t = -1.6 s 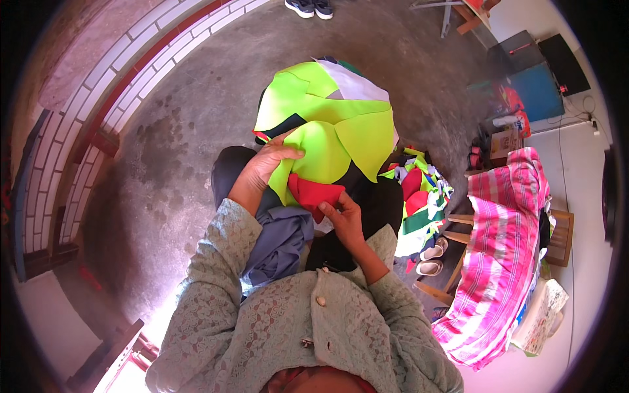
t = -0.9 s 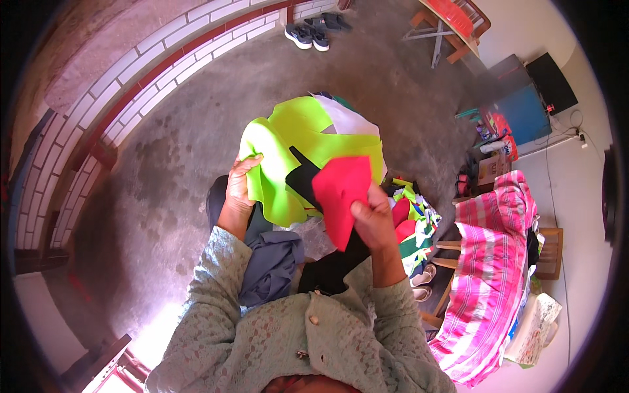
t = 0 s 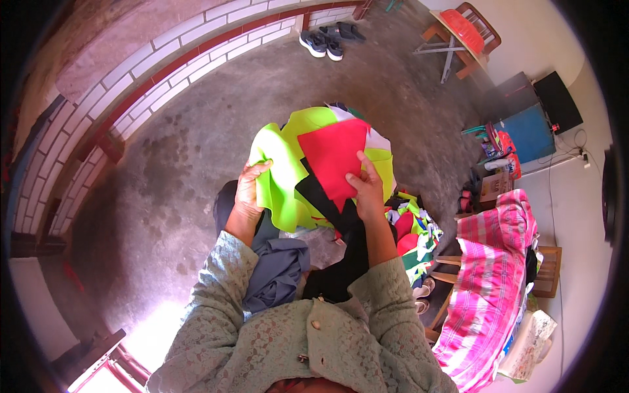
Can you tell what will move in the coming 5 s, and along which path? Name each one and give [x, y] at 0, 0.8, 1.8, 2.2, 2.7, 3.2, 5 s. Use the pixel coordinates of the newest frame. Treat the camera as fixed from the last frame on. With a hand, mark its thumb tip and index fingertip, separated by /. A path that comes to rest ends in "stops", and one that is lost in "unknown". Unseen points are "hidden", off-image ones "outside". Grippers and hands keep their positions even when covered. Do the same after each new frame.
red triangular fabric piece: [334, 157] [334, 162] [336, 143] stops
neon green fabric panel: [278, 175] [282, 176] [302, 212] [320, 199] [337, 182] [304, 175] [303, 164]
left hand: [268, 163]/[271, 151] [273, 162]/[275, 147] [299, 208]/[314, 191] [304, 198]/[317, 181] [320, 231]/[339, 210] [324, 222]/[333, 224] [315, 278]/[319, 281]
right hand: [346, 176]/[357, 152] [348, 208]/[348, 190] [318, 230]/[303, 213] [337, 220]/[348, 190] [360, 168]/[366, 138] [338, 152]/[337, 137] [400, 193]/[400, 189]

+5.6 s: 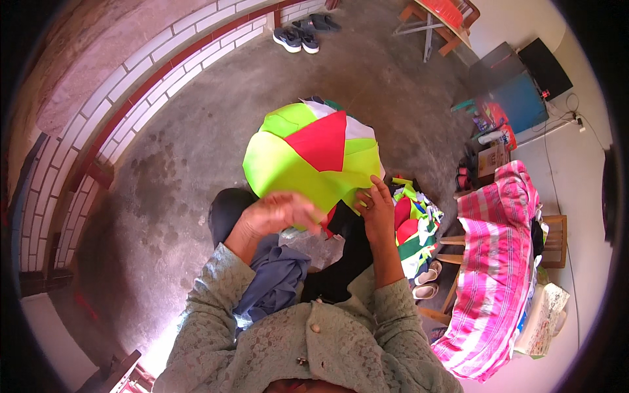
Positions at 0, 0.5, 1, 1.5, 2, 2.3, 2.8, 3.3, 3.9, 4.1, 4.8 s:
rounded red fabric piece: [407, 231] [407, 231] [407, 231] [407, 231] [407, 231] [407, 231] [407, 231] [407, 231] [409, 229] [411, 229] [460, 243]
dark green fabric strip: [410, 247] [410, 247] [410, 247] [410, 247] [410, 247] [410, 247] [410, 247] [410, 247] [415, 247] [423, 243] hidden
left hand: [284, 219]/[312, 210] [319, 199]/[329, 178] [317, 201]/[330, 182] [328, 192]/[335, 166] [321, 193]/[326, 167] [322, 192]/[327, 167] [321, 193]/[317, 168] unknown
right hand: [373, 188]/[371, 179] [375, 166]/[385, 148] [332, 182]/[341, 159] [330, 178]/[339, 158] [390, 198]/[397, 184] [397, 243]/[394, 240] [381, 258]/[397, 257] [385, 252]/[399, 247] [397, 249]/[401, 245] [405, 252]/[406, 248] [453, 255]/[456, 248]

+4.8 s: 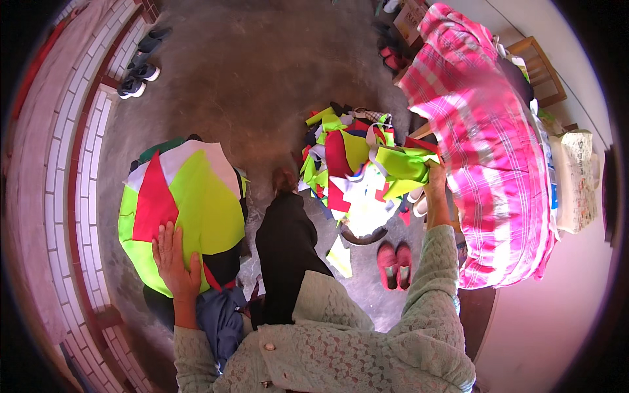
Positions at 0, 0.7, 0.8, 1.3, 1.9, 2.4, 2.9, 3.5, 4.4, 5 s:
wide neon green fabric piece: [403, 165] [412, 132] [397, 118] [172, 205] [178, 208] [175, 211] [157, 226] [187, 231] [191, 247] [196, 253]
rounded red fabric piece: [421, 146] [330, 164] [310, 168] [191, 199] [193, 191] [178, 193] [162, 216] [195, 187] [272, 188] [299, 244]
gray fabric piece: [374, 143] [364, 129] [330, 109] [187, 231] [194, 240] [194, 245] [193, 258] [228, 194] [320, 225] [322, 284]
dark green fabric strip: hidden hidden hidden hidden hidden hidden [183, 216] [208, 212] [241, 207] [249, 209]
folded neon green fabric strip: [401, 188] [406, 189] [394, 194] [236, 244] [233, 249] [229, 255] [233, 246] [238, 238] [284, 256] [292, 267]
left hand: [193, 253]/[177, 229] [202, 249]/[183, 226] [202, 249]/[183, 225] [143, 254]/[145, 229] [162, 246]/[143, 231] [155, 245]/[142, 230] [148, 249]/[146, 229] [146, 248]/[149, 234] [138, 259]/[138, 243] [147, 251]/[144, 241]
right hand: [425, 162]/[424, 151] [434, 125]/[420, 114] [420, 108]/[400, 97] [236, 196]/[227, 188] [228, 212]/[227, 193] [228, 211]/[214, 189] [170, 247]/[169, 217] [208, 179]/[209, 179] [288, 197]/[291, 179] [316, 244]/[317, 237]

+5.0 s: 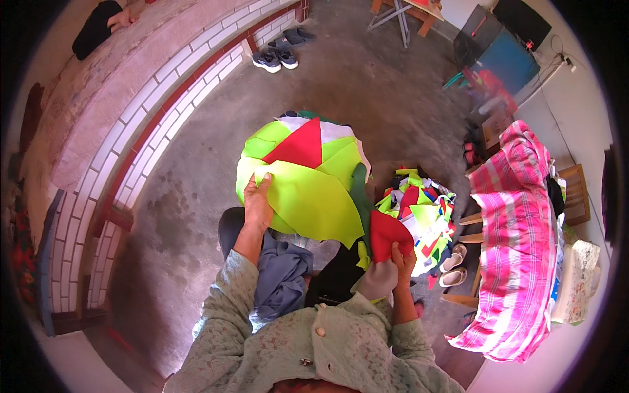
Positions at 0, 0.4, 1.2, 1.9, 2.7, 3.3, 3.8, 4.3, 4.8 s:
wide neon green fabric piece: [310, 200] [317, 176] [315, 136] [324, 137] stops
rounded red fabric piece: [388, 234] [379, 233] [377, 234] [376, 233] [398, 234] [387, 228] [377, 228] [371, 230] [363, 210]
gray fabric piece: [377, 279] [370, 279] [369, 278] [370, 277] [380, 275] [359, 272] [357, 269] [354, 266] [359, 255]
dark green fabric strip: [361, 196] [364, 203] [346, 202] [346, 204] [351, 211] stops
folded neon green fabric strip: [364, 255] [359, 254] [357, 256] [357, 254] [362, 255] [382, 266] [382, 256] [379, 256] [385, 249]
left hand: [269, 174]/[269, 166] [289, 140]/[289, 131] [270, 117]/[273, 112] [280, 138]/[277, 128] [323, 186]/[316, 178] [384, 250]/[383, 232] [370, 232]/[373, 227] [366, 231]/[369, 232] [336, 197]/[345, 187]
right hand: [392, 244]/[393, 241] [384, 243]/[389, 238] [380, 245]/[387, 242] [381, 244]/[388, 244] [406, 242]/[402, 238] [376, 248]/[387, 239] [367, 249]/[384, 238] [377, 239]/[385, 241] [387, 242]/[391, 238]

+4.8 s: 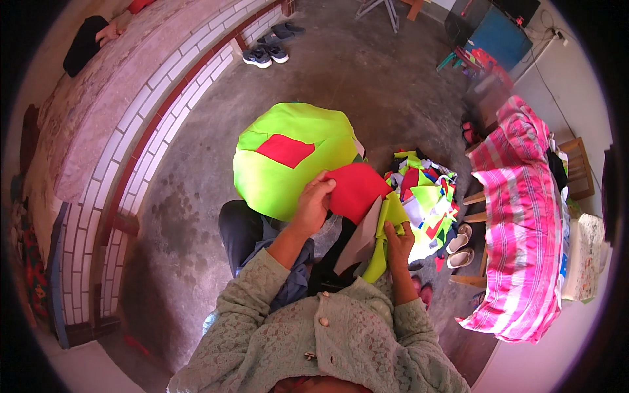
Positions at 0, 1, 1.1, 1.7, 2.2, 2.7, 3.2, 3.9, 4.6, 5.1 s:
rounded red fabric piece: [355, 190] [277, 147] stops
gray fabric piece: [361, 239] [354, 233] [354, 233] [354, 233] [354, 233] [355, 234] [334, 220] [355, 141] [332, 159] [338, 164]
left hand: [330, 181]/[338, 170] [238, 136]/[238, 132] [239, 137]/[240, 132] [236, 146]/[228, 137] [338, 218]/[338, 202] [346, 223]/[341, 219] [321, 208]/[324, 204] [340, 121]/[341, 110] [308, 167]/[301, 148] [332, 203]/[334, 189]

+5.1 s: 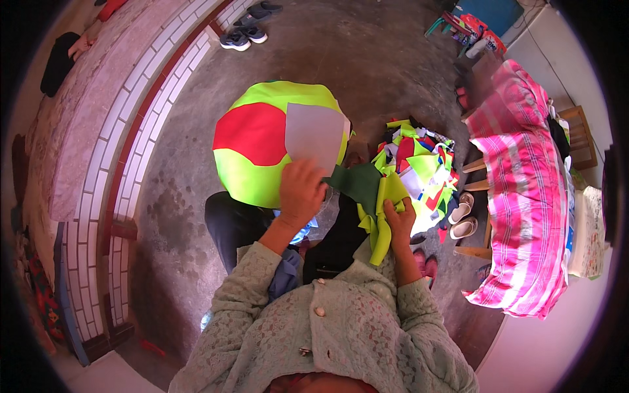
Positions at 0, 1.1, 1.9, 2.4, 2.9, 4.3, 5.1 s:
dark green fabric strip: [356, 182] [360, 186] [373, 192] [373, 186] stops
folded neon green fabric strip: [387, 211] [388, 208] [408, 207] [357, 198] [343, 197] [332, 210] [310, 249]
left hand: [321, 184]/[320, 170] [342, 199]/[341, 194] [340, 201]/[337, 190] [348, 197]/[346, 186] [313, 175]/[315, 168] [287, 188]/[293, 173] [259, 257]/[269, 235]
right hand: [387, 202]/[390, 196] [388, 201]/[392, 194] [406, 199]/[414, 189] [364, 218]/[372, 206] [383, 204]/[387, 197] [394, 224]/[386, 209] [393, 220]/[383, 214]

